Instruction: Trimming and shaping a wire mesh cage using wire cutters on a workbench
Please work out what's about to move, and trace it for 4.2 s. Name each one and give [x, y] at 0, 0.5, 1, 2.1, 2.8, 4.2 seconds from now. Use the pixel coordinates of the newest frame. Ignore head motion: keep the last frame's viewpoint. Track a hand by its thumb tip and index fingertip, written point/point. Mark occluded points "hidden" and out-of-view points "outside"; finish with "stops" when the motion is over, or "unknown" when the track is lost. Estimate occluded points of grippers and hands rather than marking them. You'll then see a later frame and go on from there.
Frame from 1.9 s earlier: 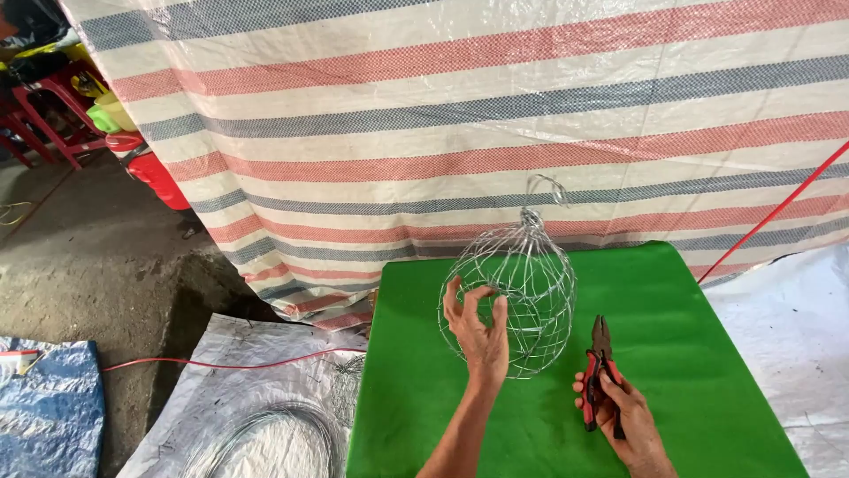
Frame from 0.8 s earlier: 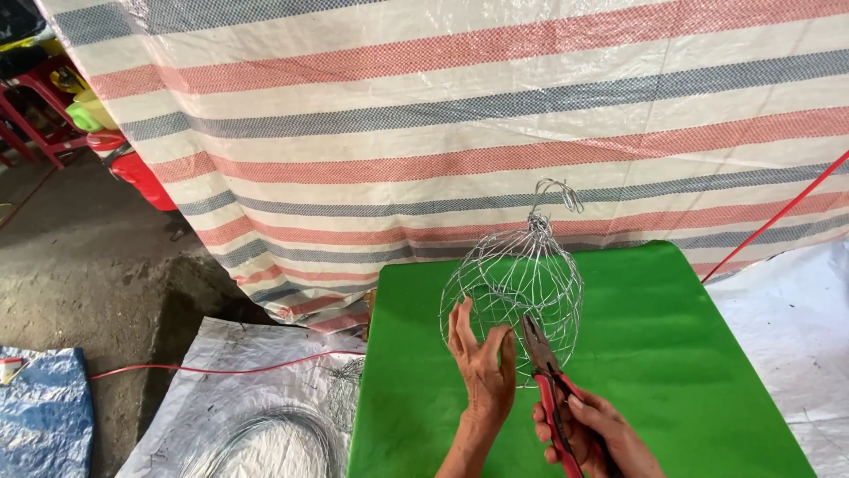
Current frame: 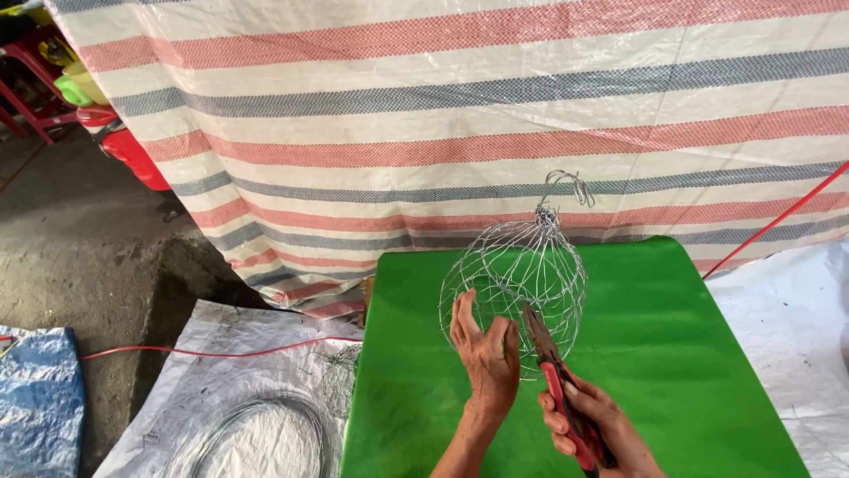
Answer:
red and black wire cutters: [554, 374] [548, 385] [536, 373] [535, 378] [520, 367] [526, 372]
left hand: [506, 322]/[509, 331] [493, 316]/[492, 306] [493, 316]/[501, 322] [494, 315]/[493, 309] [485, 308]/[492, 308] [488, 311]/[491, 301]
right hand: [564, 390]/[540, 377] [566, 409]/[541, 392] [552, 393]/[524, 364] [553, 400]/[521, 377] [530, 386]/[504, 368] [538, 390]/[510, 366]

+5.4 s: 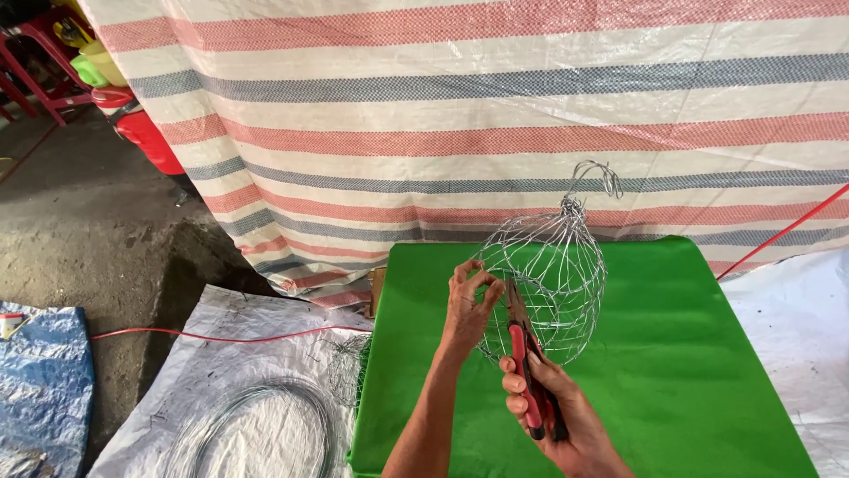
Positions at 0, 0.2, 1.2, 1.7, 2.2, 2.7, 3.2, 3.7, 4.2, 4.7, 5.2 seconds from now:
silver wire mesh cage: [544, 283] [543, 284] [544, 286] [541, 290] [537, 291] [539, 265] [529, 285] [539, 295] stops
red and black wire cutters: [525, 347] [521, 345] [520, 345] [605, 347] [623, 352] [634, 356] [634, 357] [643, 374] [564, 422] [547, 416] [555, 416]
left hand: [500, 282]/[500, 289] [500, 281]/[499, 289] [501, 283]/[498, 296] [479, 279]/[473, 270] [484, 261]/[486, 265] [478, 252]/[477, 253] [471, 282]/[474, 279] [489, 337]/[480, 326] [505, 353]/[507, 355] [514, 357]/[508, 361] [521, 363]/[511, 363]
right hand: [531, 360]/[509, 337] [528, 355]/[502, 347] [520, 356]/[502, 335] [601, 371]/[584, 357] [622, 360]/[614, 341] [633, 356]/[623, 341] [636, 356]/[626, 336] [642, 391]/[628, 365] [580, 446]/[552, 422] [560, 438]/[535, 417] [565, 432]/[542, 416]

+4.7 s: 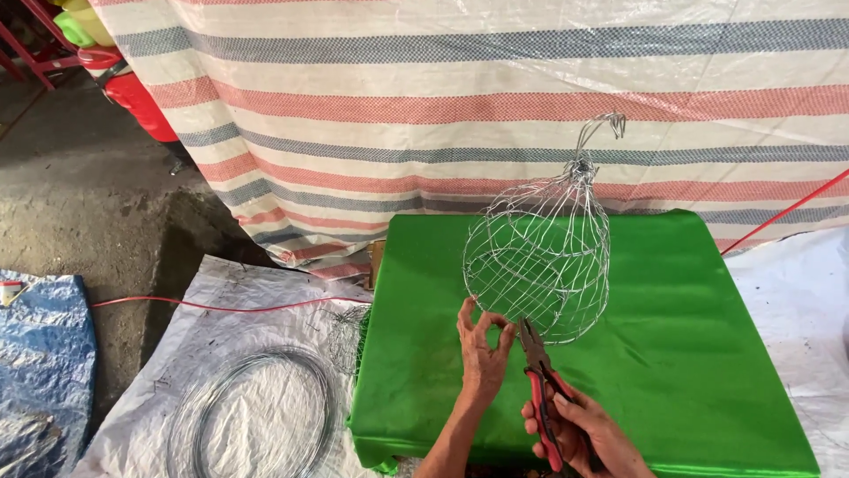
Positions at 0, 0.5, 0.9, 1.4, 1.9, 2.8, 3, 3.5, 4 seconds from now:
red and black wire cutters: [543, 380] [551, 379] [545, 396] [539, 361] [548, 361] [520, 358] [507, 348] [498, 319] [503, 322]
left hand: [513, 324]/[506, 328] [518, 330]/[509, 329] [514, 328]/[509, 329] [517, 329]/[510, 330] [508, 320]/[509, 331] [485, 297]/[494, 291] [469, 296]/[475, 293] [480, 278]/[485, 287] [488, 278]/[486, 300]
right hand: [555, 400]/[531, 381] [560, 395]/[538, 380] [558, 422]/[532, 403] [550, 380]/[528, 359] [555, 376]/[538, 369] [533, 380]/[507, 360] [516, 366]/[492, 347] [505, 335]/[484, 315] [504, 334]/[489, 320]

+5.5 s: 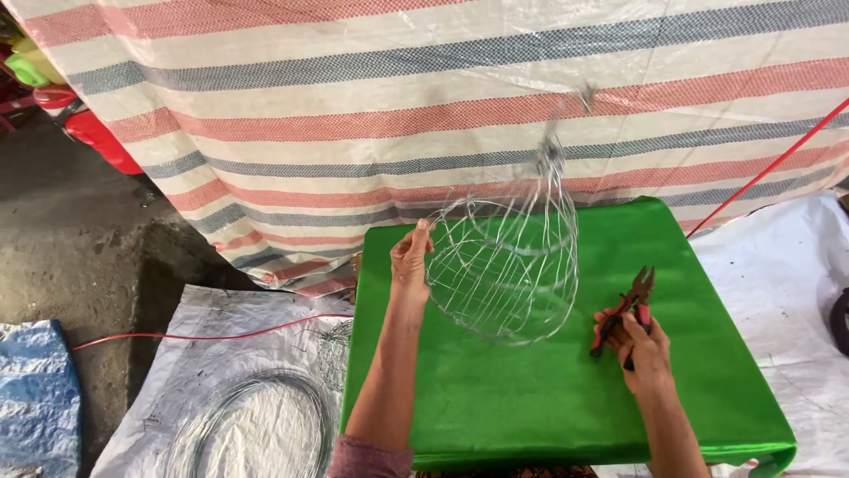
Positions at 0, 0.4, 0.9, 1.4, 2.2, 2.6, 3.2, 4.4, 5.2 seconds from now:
silver wire mesh cage: [508, 258] [497, 238] [503, 251] stops
red and black wire cutters: [627, 312] [632, 317] [598, 357] [505, 380] [483, 356] [487, 356] [479, 363] [481, 344] [481, 344]
left hand: [423, 225]/[428, 249] [434, 265]/[438, 274] [453, 297]/[451, 291] [476, 312]/[445, 294] [473, 317]/[455, 302] [466, 326]/[459, 304] [452, 310]/[440, 294] [451, 300]/[460, 314] [451, 302]/[460, 316]
right hand: [626, 316]/[621, 308] [629, 323]/[624, 316] [609, 385]/[584, 354] [518, 399]/[497, 394] [493, 364]/[468, 358] [495, 364]/[472, 357] [491, 372]/[467, 365] [494, 354]/[470, 343] [487, 352]/[469, 348]

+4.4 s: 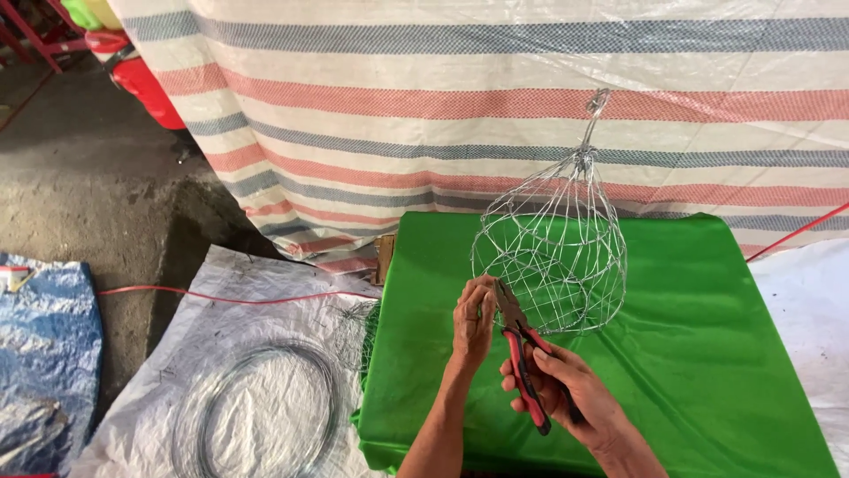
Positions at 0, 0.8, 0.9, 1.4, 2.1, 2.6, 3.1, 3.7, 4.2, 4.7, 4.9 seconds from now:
silver wire mesh cage: [552, 251] [554, 253] [553, 252] [553, 251] [554, 246] [554, 246] [553, 251] [549, 248] [563, 241] [555, 252] [572, 271]
red and black wire cutters: [523, 343] [521, 343] [520, 343] [505, 342] [503, 323] [506, 336] [682, 285] [662, 287] [626, 320] [640, 342] [640, 342]
left hand: [489, 294]/[496, 309] [490, 296]/[495, 311] [488, 294]/[495, 305] [470, 284]/[478, 279] [479, 277]/[488, 294] [479, 275]/[492, 286] [495, 277]/[478, 260] [479, 238]/[490, 237] [473, 204]/[482, 211] [461, 205]/[466, 231] [478, 216]/[486, 233]
right hand: [534, 355]/[508, 339] [527, 351]/[507, 345] [527, 352]/[505, 345] [514, 354]/[490, 339] [510, 331]/[489, 316] [514, 352]/[491, 342] [666, 293]/[667, 296] [648, 293]/[651, 296] [625, 340]/[638, 335] [686, 303]/[674, 280] [736, 288]/[691, 240]

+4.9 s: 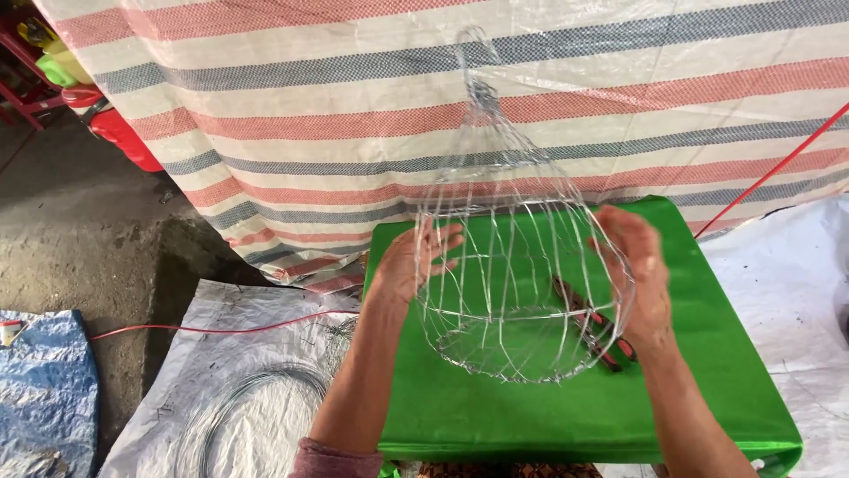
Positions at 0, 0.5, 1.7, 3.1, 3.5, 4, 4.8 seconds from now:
silver wire mesh cage: [517, 258] [506, 241] [503, 273] [498, 269] [500, 271] stops
red and black wire cutters: [589, 320] [589, 320] [589, 320] [588, 314] [586, 314] [658, 301] [561, 342]
left hand: [430, 217]/[441, 232] [414, 216]/[422, 218] [434, 316]/[447, 307] [477, 270]/[469, 260] [485, 270]/[475, 265] [481, 276]/[472, 278] [493, 280]/[484, 277]
right hand: [651, 254]/[616, 217] [622, 214]/[574, 211] [558, 214]/[546, 206] [592, 344]/[608, 334] [587, 344]/[605, 335] [676, 334]/[656, 302] [571, 383]/[554, 372]

